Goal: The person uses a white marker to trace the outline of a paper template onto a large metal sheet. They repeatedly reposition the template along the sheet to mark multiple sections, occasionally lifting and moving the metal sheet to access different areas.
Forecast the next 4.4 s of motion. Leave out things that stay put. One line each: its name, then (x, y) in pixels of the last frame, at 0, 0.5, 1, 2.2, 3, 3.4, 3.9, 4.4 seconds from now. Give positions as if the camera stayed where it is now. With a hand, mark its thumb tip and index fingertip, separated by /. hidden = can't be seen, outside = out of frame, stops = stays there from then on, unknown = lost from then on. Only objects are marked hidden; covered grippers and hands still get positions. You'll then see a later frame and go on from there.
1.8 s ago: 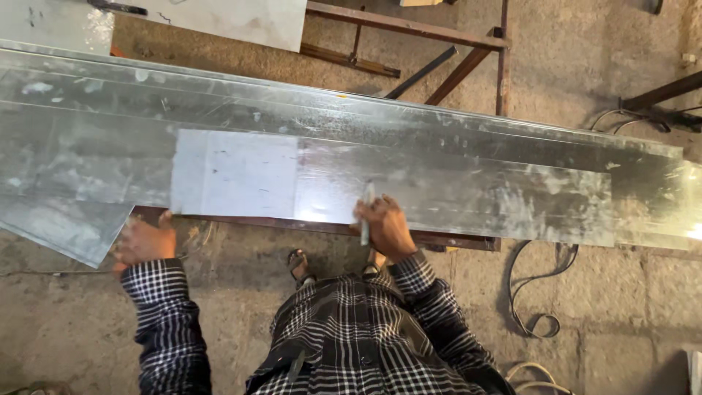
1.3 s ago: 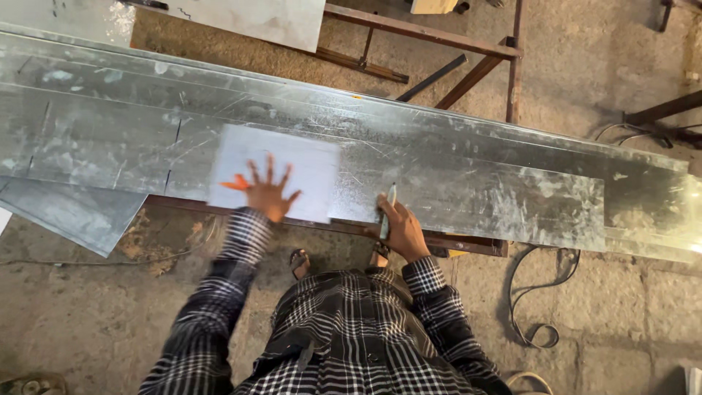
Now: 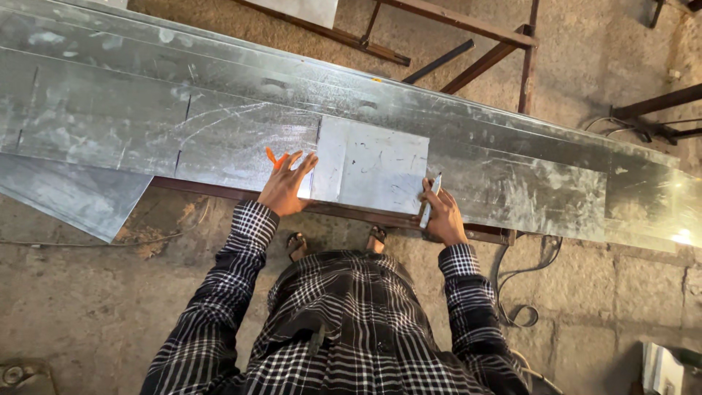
pale rectangular template: (370, 165) (369, 165) (370, 166) (346, 160) stops
white marker: (431, 201) (432, 202) (431, 201) (429, 155) (433, 196) (427, 203) (444, 154) (433, 150)
left hand: (314, 203)/(312, 154) (310, 203)/(314, 158) (314, 203)/(310, 155) (364, 198)/(370, 163) stops
right hand: (415, 217)/(423, 189) (415, 221)/(423, 182) (413, 220)/(422, 182) (419, 151)/(422, 148) (420, 191)/(421, 193) (413, 199)/(418, 199) (425, 147)/(427, 148) (420, 145)/(422, 147)

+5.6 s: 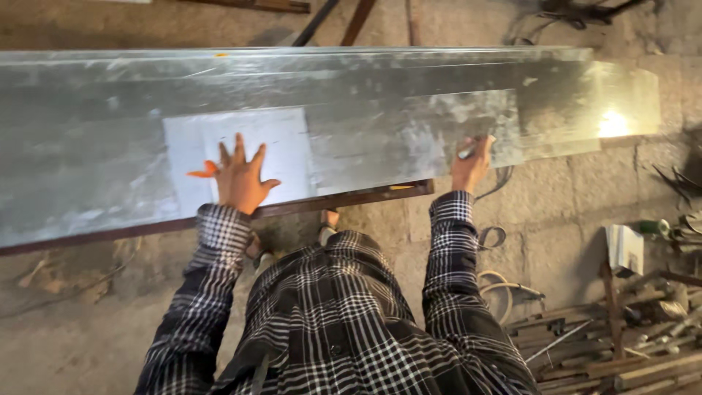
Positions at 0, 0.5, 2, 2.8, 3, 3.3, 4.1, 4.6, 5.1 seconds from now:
pale rectangular template: (239, 159) (199, 167) (255, 176) (256, 169) (256, 168) (253, 168) (234, 168) (233, 163) (233, 162)
white marker: (474, 147) hidden (332, 205) (333, 201) (333, 198) (331, 198) (340, 141) (326, 129) (331, 133)
long narrow metal strip with marks: (329, 151) (291, 158) (160, 171) stops
left hand: (278, 185)/(263, 147) (223, 189)/(195, 149) (204, 237)/(192, 188) (198, 229)/(188, 180) (196, 227)/(187, 179) (199, 229)/(185, 180) (251, 203)/(245, 162) (257, 197)/(253, 159) (259, 196)/(254, 156)
right hand: (466, 139)/(475, 134) (491, 158)/(503, 154) (318, 214)/(321, 192) (321, 210)/(325, 194) (321, 210)/(325, 193) (317, 210)/(323, 191) (329, 126)/(321, 120) (308, 124)/(312, 124) (309, 132)/(314, 133)

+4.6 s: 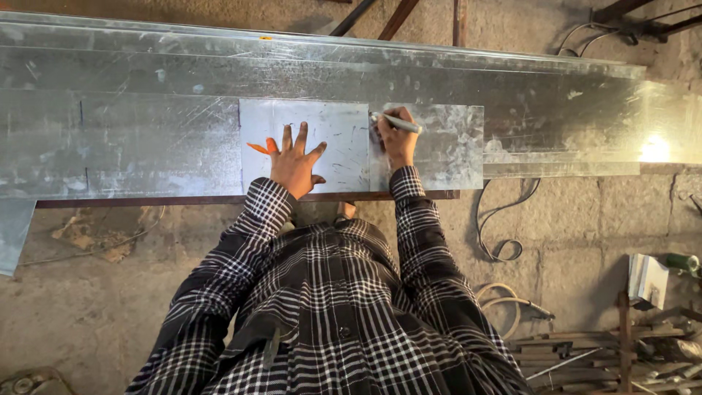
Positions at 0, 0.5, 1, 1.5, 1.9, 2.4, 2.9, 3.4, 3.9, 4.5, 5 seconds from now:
pale rectangular template: (305, 146) (306, 145) (305, 145) (301, 144) (300, 143) (300, 143) (303, 144) (294, 147) (318, 161) (309, 155) (308, 150)
white marker: (398, 123) (405, 127) (393, 130) (397, 180) (394, 184) (392, 181) (394, 178) (417, 184) (385, 203) (377, 199) (378, 194)
left hand: (323, 183)/(325, 144) (325, 181)/(327, 142) (324, 182)/(325, 143) (322, 177)/(328, 141) (323, 178)/(328, 142) (323, 177)/(329, 140) (319, 172)/(330, 141) (309, 181)/(302, 137) (332, 196)/(323, 154) (250, 206)/(235, 153) (254, 200)/(237, 153)
right hand: (382, 116)/(385, 116) (383, 124)/(388, 126) (379, 127)/(383, 125) (384, 173)/(385, 169) (378, 179)/(382, 176) (377, 174)/(382, 168) (381, 173)/(384, 164) (399, 177)/(407, 159) (372, 205)/(378, 185) (366, 201)/(371, 183) (366, 197)/(371, 178)

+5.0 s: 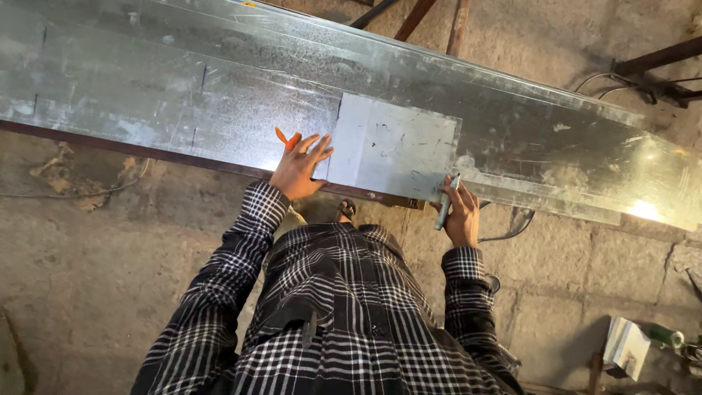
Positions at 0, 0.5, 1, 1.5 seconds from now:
white marker: (448, 202) (446, 200) (448, 201) (484, 162)
left hand: (327, 184)/(328, 136) (326, 184)/(331, 145) (327, 181)/(329, 138) (360, 183)/(367, 140)
right hand: (433, 202)/(445, 186) (433, 199)/(445, 180) (436, 199)/(449, 178) (484, 157)/(478, 148)

